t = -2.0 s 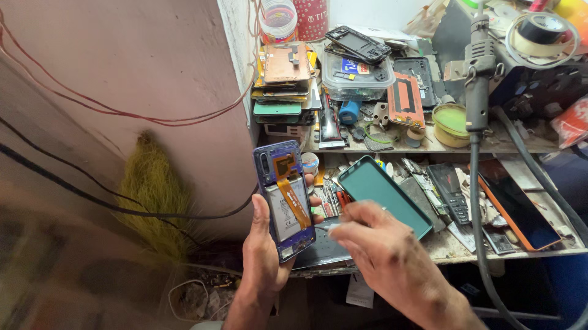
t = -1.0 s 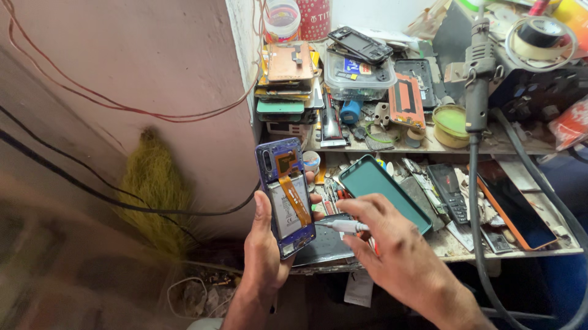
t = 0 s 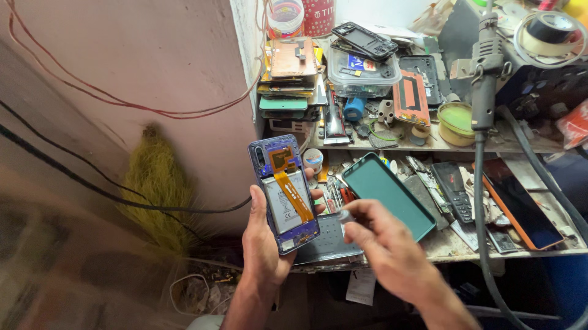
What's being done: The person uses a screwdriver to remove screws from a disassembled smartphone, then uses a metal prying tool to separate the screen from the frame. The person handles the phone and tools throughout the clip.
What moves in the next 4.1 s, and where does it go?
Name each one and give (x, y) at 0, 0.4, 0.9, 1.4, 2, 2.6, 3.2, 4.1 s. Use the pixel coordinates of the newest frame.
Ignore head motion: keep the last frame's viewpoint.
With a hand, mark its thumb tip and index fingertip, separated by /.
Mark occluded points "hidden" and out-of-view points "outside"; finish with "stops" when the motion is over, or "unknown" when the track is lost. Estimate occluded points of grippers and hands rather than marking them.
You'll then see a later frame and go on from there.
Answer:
silver precision screwdriver: (346, 218) (342, 224) (331, 221) (353, 220) (345, 235) (328, 235) (337, 238) (338, 235)
left hand: (249, 187)/(293, 166) (252, 190)/(300, 171) (257, 191)/(308, 172) (238, 185)/(286, 164) (240, 188)/(285, 165) (252, 195)/(290, 169) (257, 196)/(293, 171) (260, 195)/(294, 170)
right hand: (345, 225)/(339, 215) (319, 227)/(323, 220) (322, 226)/(332, 222) (340, 221)/(354, 203) (328, 229)/(331, 222) (322, 243)/(328, 237) (324, 241)/(321, 216) (324, 242)/(326, 208)

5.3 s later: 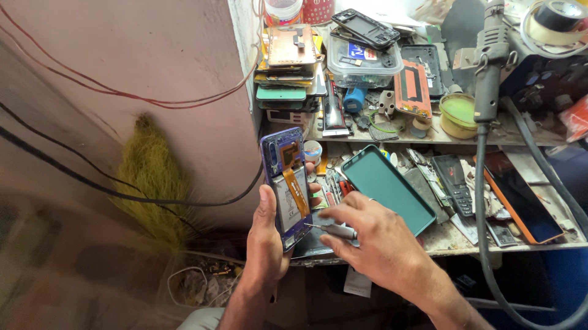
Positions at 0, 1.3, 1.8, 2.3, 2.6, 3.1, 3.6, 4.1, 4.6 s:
silver precision screwdriver: (339, 231) (345, 225) (322, 228) (317, 227) (323, 224) (341, 212) (336, 214) (328, 213) (327, 211)
right hand: (322, 238)/(325, 214) (330, 234)/(334, 221) (304, 228)/(308, 217) (308, 228)/(317, 220) (310, 220)/(317, 217) (329, 217)/(335, 211) (315, 217)/(319, 210) (315, 216)/(325, 208) (312, 216)/(325, 207)

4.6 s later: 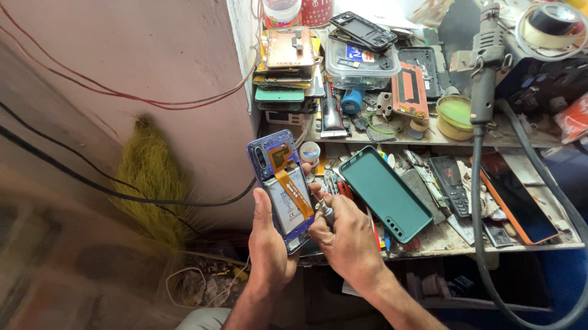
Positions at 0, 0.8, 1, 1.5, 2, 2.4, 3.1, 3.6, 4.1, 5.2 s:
opened purple smartphone: (284, 191) (285, 191) (283, 191) (280, 190) (282, 191) (269, 185) (273, 189) (273, 188) (267, 188) (264, 186)
silver precision screwdriver: (327, 212) (327, 211) (325, 214) (331, 215) (331, 210) (346, 214) (317, 235) (312, 232) (335, 222) (331, 244)
left hand: (252, 191)/(291, 166) (254, 190)/(293, 165) (251, 190)/(294, 166) (248, 191)/(290, 164) (252, 194)/(290, 166) (235, 186)/(284, 160) (243, 191)/(284, 165) (243, 189)/(288, 166) (234, 190)/(274, 162) (232, 189)/(278, 161)
right hand: (312, 217)/(326, 208) (317, 216)/(329, 210) (317, 219)/(328, 212) (315, 217)/(326, 211) (322, 215)/(331, 209) (334, 221)/(342, 216) (304, 235)/(309, 227) (303, 240)/(311, 224) (327, 224)/(335, 223) (314, 250)/(319, 232)

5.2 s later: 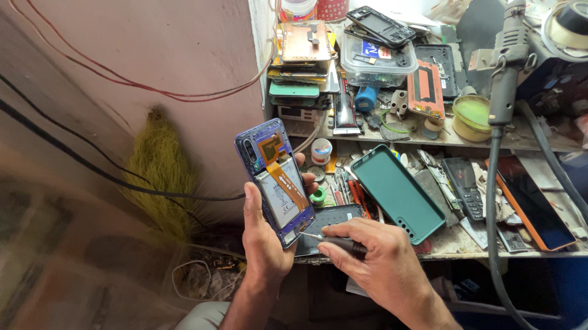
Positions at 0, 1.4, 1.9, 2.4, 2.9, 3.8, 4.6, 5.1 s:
opened purple smartphone: (275, 182) (268, 181) (269, 182) (276, 182) (272, 182) (272, 188) (286, 196) (299, 202)
silver precision screwdriver: (340, 243) (345, 228) (329, 240) (337, 246) (360, 233) (350, 219) (349, 201) (330, 196)
left hand: (242, 185)/(289, 158) (240, 188)/(284, 158) (238, 187)/(281, 159) (244, 185)/(291, 158) (240, 186)/(286, 158) (231, 180)/(287, 159) (245, 176)/(300, 160) (264, 182)/(314, 168)
right hand: (322, 248)/(328, 230) (331, 231)/(342, 223) (311, 244)/(315, 228) (320, 249)/(326, 233) (346, 234)/(348, 219) (339, 228)/(342, 220) (343, 215)/(350, 185) (321, 203)/(321, 179)

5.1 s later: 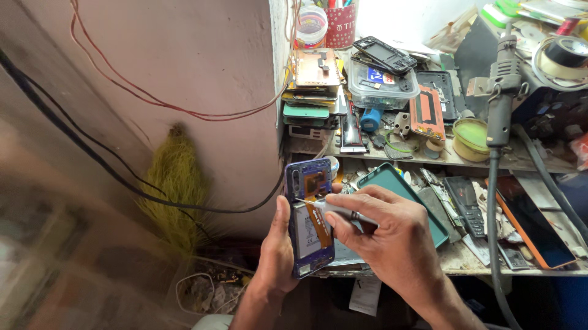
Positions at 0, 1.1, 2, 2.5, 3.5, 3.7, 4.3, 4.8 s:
opened purple smartphone: (310, 217) (308, 219) (307, 229) (308, 228) (309, 230) (308, 230) (289, 222) (292, 224)
silver precision screwdriver: (340, 212) (342, 211) (344, 216) (349, 214) (349, 213) (350, 214) (372, 237) (353, 236)
left hand: (277, 198)/(324, 185) (288, 199)/(324, 205) (294, 209)/(325, 222) (295, 209)/(324, 206) (294, 209)/(326, 223) (295, 209)/(325, 221) (265, 202)/(309, 193) (270, 201)/(315, 196)
right hand: (331, 219)/(332, 196) (330, 223)/(332, 188) (337, 219)/(329, 199) (337, 221)/(338, 210) (336, 221)/(335, 207) (336, 221)/(335, 206) (362, 242)/(356, 231) (351, 243)/(351, 240)

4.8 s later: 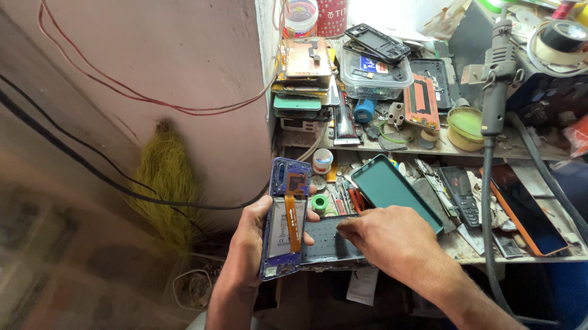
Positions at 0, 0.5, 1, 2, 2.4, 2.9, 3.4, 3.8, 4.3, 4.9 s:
opened purple smartphone: (285, 218) (285, 220) (291, 223) (298, 225) (298, 225) (300, 225) (298, 225) (302, 225) (303, 228) (285, 221)
silver precision screwdriver: (347, 228) (361, 207) (345, 210) (341, 212) (344, 212) (345, 207) (355, 211) (343, 205) (332, 207) (348, 216)
left hand: (261, 196)/(308, 189) (262, 194)/(311, 187) (265, 193)/(312, 191) (282, 199)/(317, 198) (282, 199)/(318, 196) (284, 200)/(318, 197) (283, 199)/(320, 195) (279, 200)/(319, 207) (287, 204)/(319, 216) (263, 194)/(307, 194)
right hand: (345, 236)/(345, 232) (355, 212)/(354, 195) (331, 215)/(327, 194) (336, 224)/(327, 195) (327, 222)/(323, 181) (341, 211)/(336, 200) (340, 219)/(342, 205) (323, 207)/(319, 192) (320, 209)/(324, 197) (344, 224)/(344, 212)

